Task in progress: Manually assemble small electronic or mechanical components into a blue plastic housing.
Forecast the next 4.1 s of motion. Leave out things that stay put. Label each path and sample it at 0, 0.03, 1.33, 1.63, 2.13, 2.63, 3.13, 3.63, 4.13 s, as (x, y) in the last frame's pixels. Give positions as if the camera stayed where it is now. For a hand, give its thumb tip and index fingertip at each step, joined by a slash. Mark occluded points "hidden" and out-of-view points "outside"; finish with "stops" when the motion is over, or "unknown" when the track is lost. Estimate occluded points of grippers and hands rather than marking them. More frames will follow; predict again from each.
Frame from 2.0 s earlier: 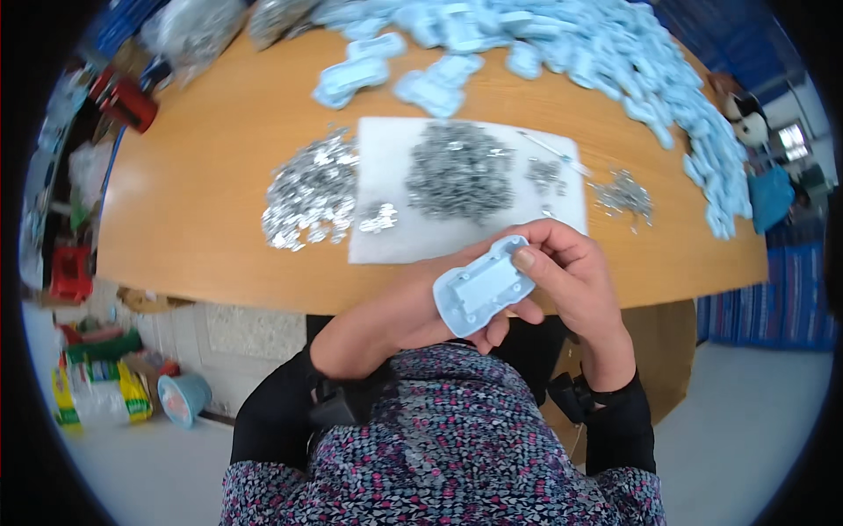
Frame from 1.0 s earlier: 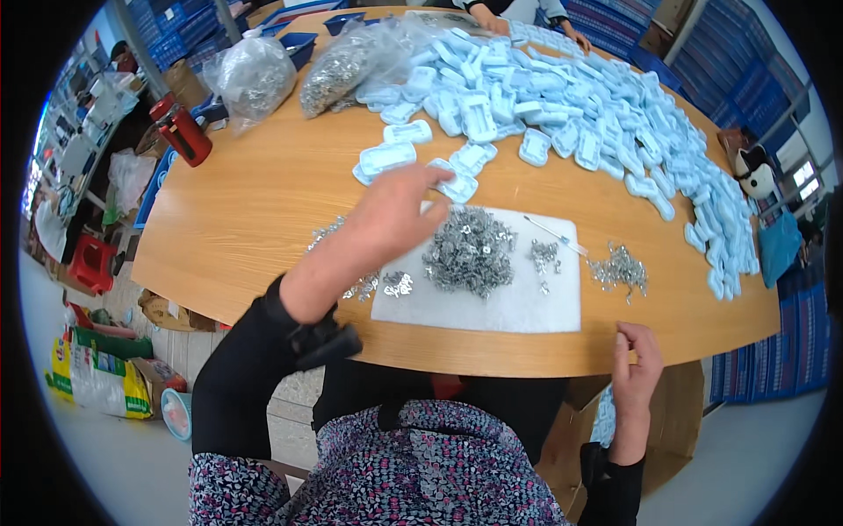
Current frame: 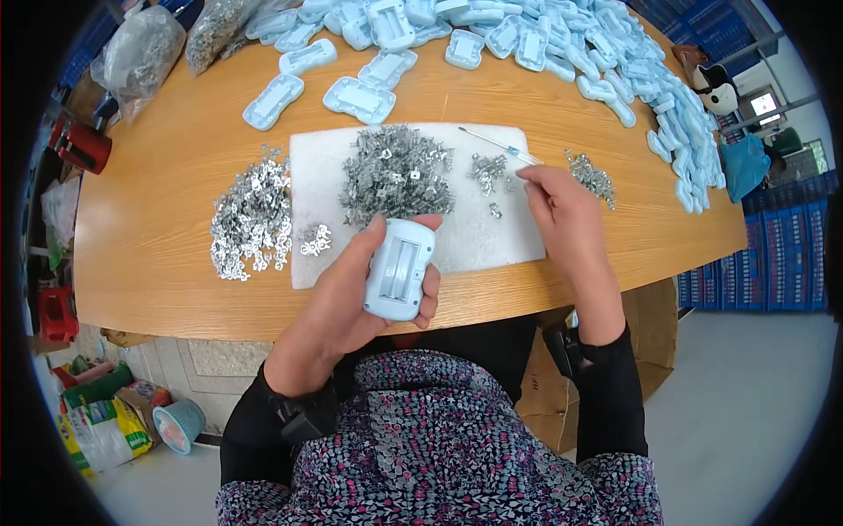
light blue plastic housing: (399, 270) (400, 271) (420, 268) (421, 271) (431, 286) (404, 282) (427, 263) (422, 281) (331, 323)
left hand: (376, 214)/(438, 224) (377, 217)/(439, 227) (386, 220)/(438, 229) (389, 221)/(443, 228) (414, 264)/(431, 226) (399, 248)/(445, 244) (407, 248)/(426, 206) (372, 272)/(395, 228) (317, 321)/(360, 282)
right hand: (535, 192)/(534, 183) (530, 189)/(529, 180) (446, 267)/(426, 237) (450, 261)/(432, 226) (449, 248)/(434, 236) (433, 259)/(425, 249) (438, 303)/(454, 245) (453, 301)/(443, 263) (357, 249)/(345, 237)

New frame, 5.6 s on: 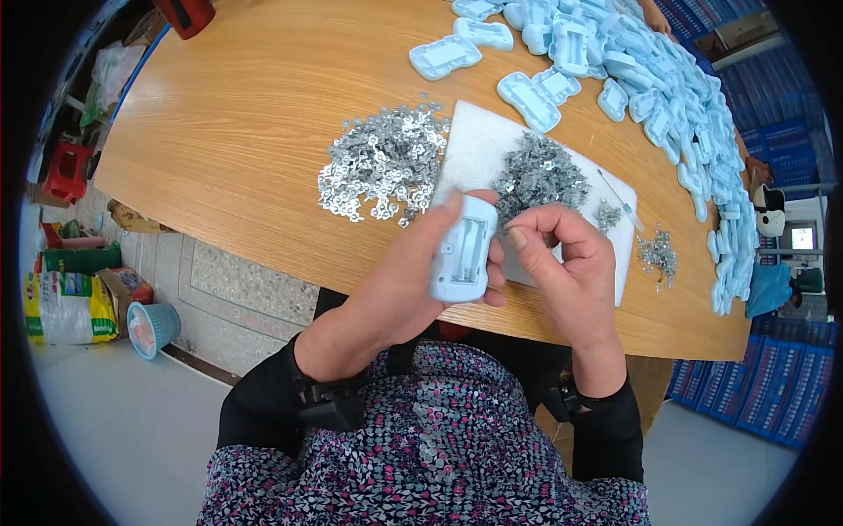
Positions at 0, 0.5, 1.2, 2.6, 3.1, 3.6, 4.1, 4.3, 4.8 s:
light blue plastic housing: (464, 250) (468, 259) (475, 258) (478, 285) (515, 258) (506, 256) (485, 259) (467, 260) (470, 268)
left hand: (462, 205)/(493, 200) (440, 202)/(506, 223) (453, 203)/(502, 217) (504, 248)/(538, 263) (519, 236)/(513, 171) (531, 223)/(537, 193) (468, 188)/(522, 210) (451, 191)/(511, 211) (459, 204)/(513, 225)
right hand: (513, 241)/(511, 236) (502, 241)/(508, 240) (521, 266)/(513, 241) (519, 262)/(509, 242) (534, 312)/(542, 271) (588, 273)/(592, 260) (605, 256)/(609, 242) (573, 264)/(576, 254) (566, 262)/(570, 253)

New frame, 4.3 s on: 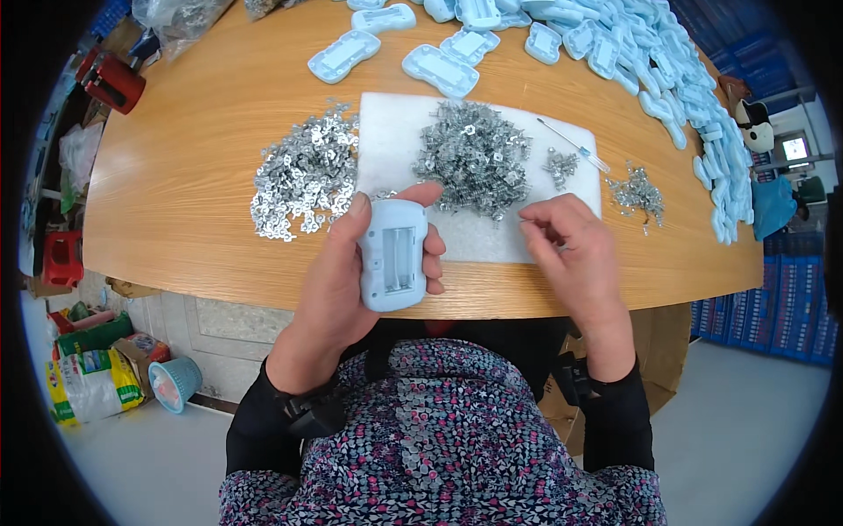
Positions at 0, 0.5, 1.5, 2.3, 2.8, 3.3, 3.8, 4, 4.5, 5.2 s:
light blue plastic housing: (394, 254) (401, 261) (458, 264) (471, 284) (494, 294) (460, 279) (479, 292) (511, 306) (652, 343) hidden
small metal spring contact: hidden (510, 220) (512, 253) hidden hidden hidden hidden hidden hidden hidden
left hand: (353, 189)/(434, 190) (366, 199)/(443, 204) (486, 223)/(500, 217) (462, 207)/(508, 252) (481, 257)/(494, 230) (467, 248)/(507, 221) (500, 254)/(537, 245) (534, 272)/(568, 265) (522, 302)/(543, 282) (396, 267)/(405, 264)
right hand: (531, 227)/(531, 217) (523, 228)/(525, 217) (521, 256)/(522, 254) (501, 258)/(508, 242) (513, 251)/(502, 240) (503, 265)/(491, 241) (527, 272)/(507, 259) (547, 284)/(530, 269) (673, 346)/(672, 341) (560, 79)/(562, 72)

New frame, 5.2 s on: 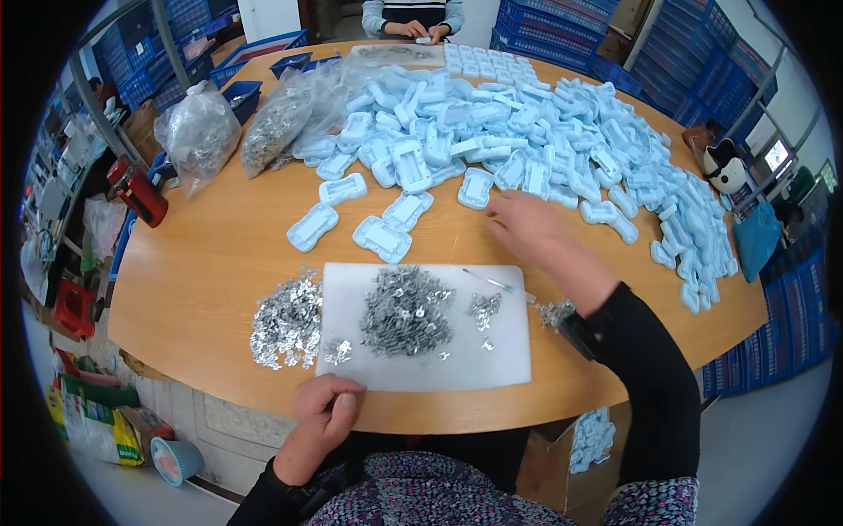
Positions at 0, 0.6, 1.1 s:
light blue plastic housing: (476, 188) (474, 207) (408, 431)
left hand: (351, 392)/(359, 390) (373, 408)/(369, 401) (350, 379)/(383, 374)
right hand: (494, 221)/(497, 212) (486, 212)/(493, 211) (452, 423)/(441, 418)

